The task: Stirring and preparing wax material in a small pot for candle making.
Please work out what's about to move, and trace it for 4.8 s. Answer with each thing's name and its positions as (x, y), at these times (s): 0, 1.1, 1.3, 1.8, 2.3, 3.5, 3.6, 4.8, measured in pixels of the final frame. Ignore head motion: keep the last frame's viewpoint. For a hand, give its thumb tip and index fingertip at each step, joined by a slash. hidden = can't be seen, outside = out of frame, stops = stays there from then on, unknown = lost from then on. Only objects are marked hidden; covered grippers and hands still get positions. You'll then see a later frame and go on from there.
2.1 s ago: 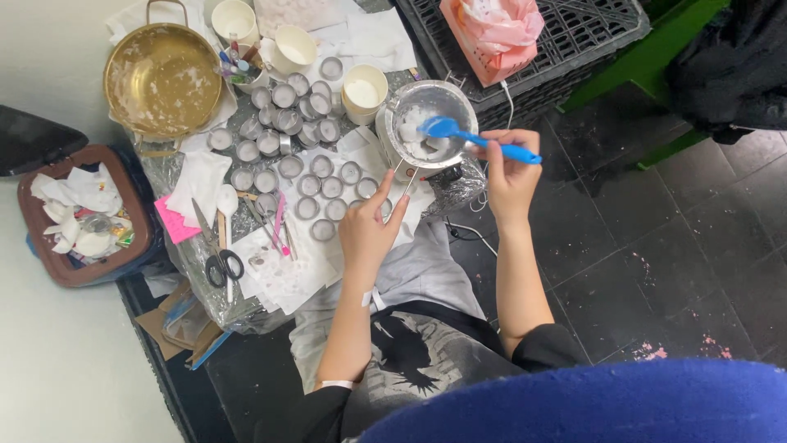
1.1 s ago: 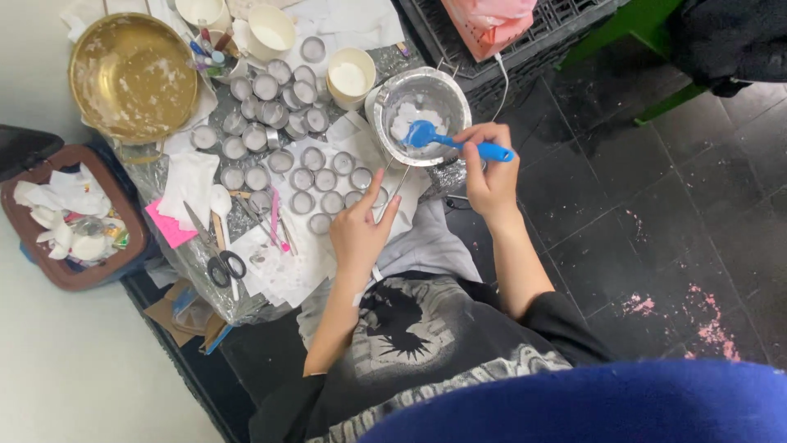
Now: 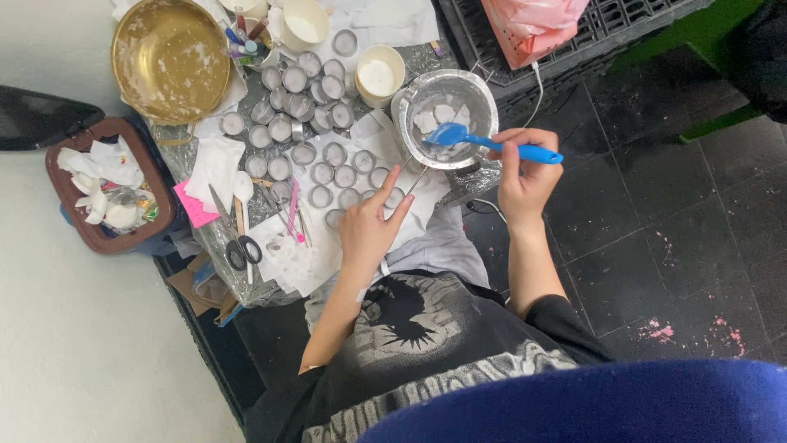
blue silicone spatula: (491, 144) (507, 140) (488, 141) (495, 148) (510, 133) (482, 138) (495, 142) (509, 141)
right hand: (507, 140)/(513, 140) (522, 133)/(529, 135) (500, 138)/(506, 138) (507, 141)/(512, 140) (526, 124)/(528, 125) (501, 131)/(500, 133) (512, 130)/(511, 135) (530, 125)/(524, 132)

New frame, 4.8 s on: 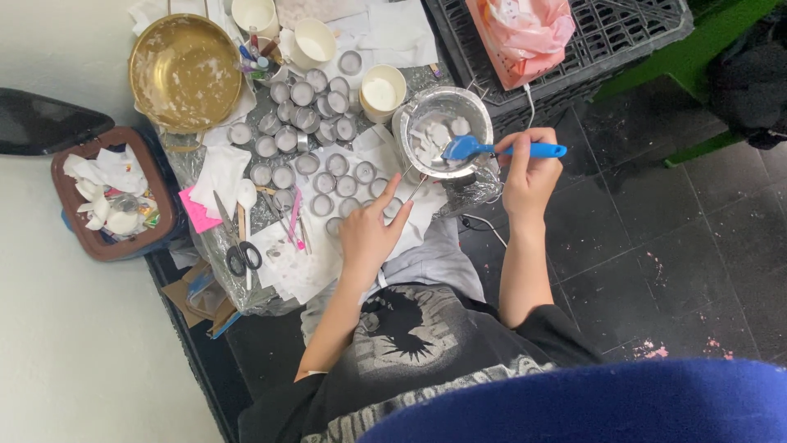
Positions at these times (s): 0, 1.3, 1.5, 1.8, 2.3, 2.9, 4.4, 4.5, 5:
blue silicone spatula: (502, 149) (488, 162) (476, 153) (480, 165) (478, 149) (487, 164) (495, 147) (503, 158) (478, 161)
right hand: (521, 134)/(516, 141) (494, 145)/(495, 157) (477, 147)/(482, 151) (488, 148)/(483, 160) (486, 138)/(482, 145) (497, 140)/(488, 159) (503, 130)/(498, 142) (517, 135)/(503, 152) (481, 147)/(479, 158)

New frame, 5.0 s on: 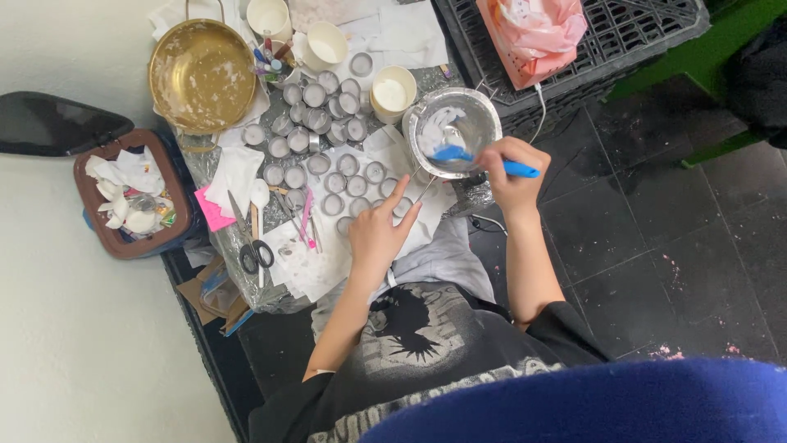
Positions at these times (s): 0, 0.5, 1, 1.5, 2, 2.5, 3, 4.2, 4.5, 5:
blue silicone spatula: (484, 161) (495, 147) (490, 164) (478, 156) (498, 144) (505, 161) (517, 152) (512, 149) (507, 158) (502, 145)
right hand: (487, 146)/(486, 158) (504, 135)/(497, 146) (496, 143)/(490, 163) (481, 149)/(483, 155) (478, 152)/(492, 147) (516, 129)/(510, 156) (525, 154)/(530, 147) (527, 138)/(522, 142) (520, 146)/(517, 149) (507, 143)/(511, 142)

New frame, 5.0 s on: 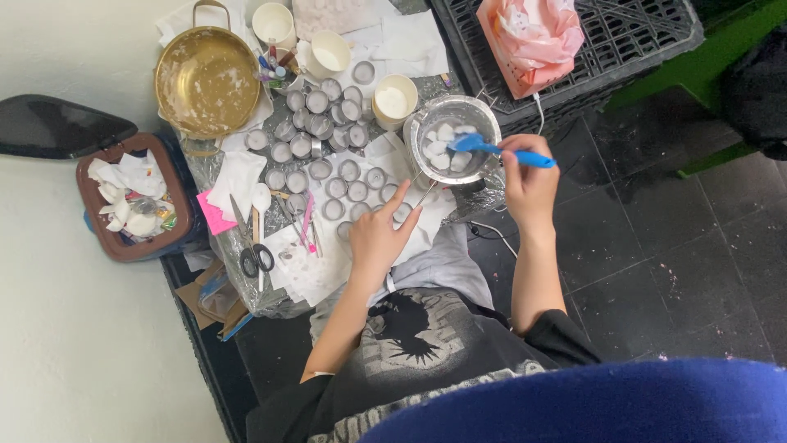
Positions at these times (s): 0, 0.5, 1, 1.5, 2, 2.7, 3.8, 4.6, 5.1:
blue silicone spatula: (500, 151) (486, 158) (513, 152) (499, 146) (492, 154) (489, 155) (510, 162) (506, 162) (511, 154)
right hand: (506, 149)/(509, 149) (493, 157)/(493, 159) (524, 141)/(520, 146) (506, 139)/(507, 143) (505, 149)/(510, 141) (495, 155)/(508, 140) (531, 151)/(538, 145) (527, 157)/(534, 153) (523, 146)/(528, 146)

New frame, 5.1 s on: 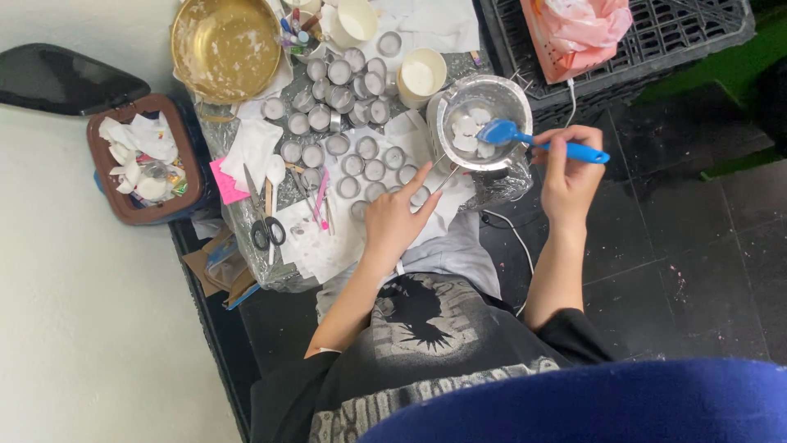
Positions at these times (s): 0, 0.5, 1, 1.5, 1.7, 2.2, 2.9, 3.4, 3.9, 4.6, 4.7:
blue silicone spatula: (541, 143) (510, 145) (535, 153) (536, 148) (512, 152) (541, 149) (528, 150) (538, 144) (519, 136) (541, 122) (521, 127)
right hand: (556, 136)/(561, 135) (520, 150)/(523, 150) (554, 145)/(555, 146) (552, 143)/(553, 145) (523, 154)/(524, 156) (563, 138)/(564, 142) (545, 142)/(540, 147) (554, 135)/(551, 140) (526, 139)/(526, 142) (561, 108)/(560, 112) (535, 119)/(534, 124)

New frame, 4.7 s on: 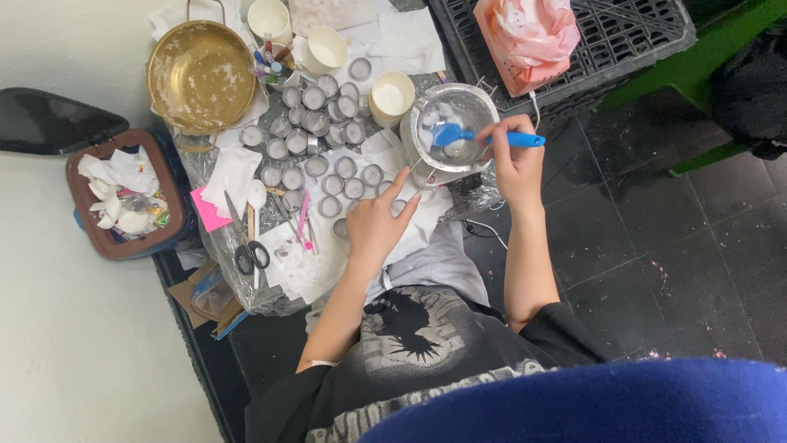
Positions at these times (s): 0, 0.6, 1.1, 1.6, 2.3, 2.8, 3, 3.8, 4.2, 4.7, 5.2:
blue silicone spatula: (486, 137) (503, 132) (483, 136) (482, 147) (491, 141) (489, 149) (493, 135) (498, 158) (506, 135) (516, 158) (494, 138)
left hand: (419, 199)/(408, 167) (418, 200)/(406, 169) (387, 168)/(392, 149) (440, 192)/(404, 153) (432, 192)/(415, 167) stops
right hand: (497, 128)/(498, 132) (518, 119)/(521, 125) (497, 129)/(500, 132) (494, 140)/(491, 144) (500, 138)/(500, 141) (501, 138)/(500, 143) (502, 129)/(502, 133) (513, 147)/(518, 145) (523, 139)/(525, 132) (559, 158)/(544, 150) (512, 139)/(512, 133)

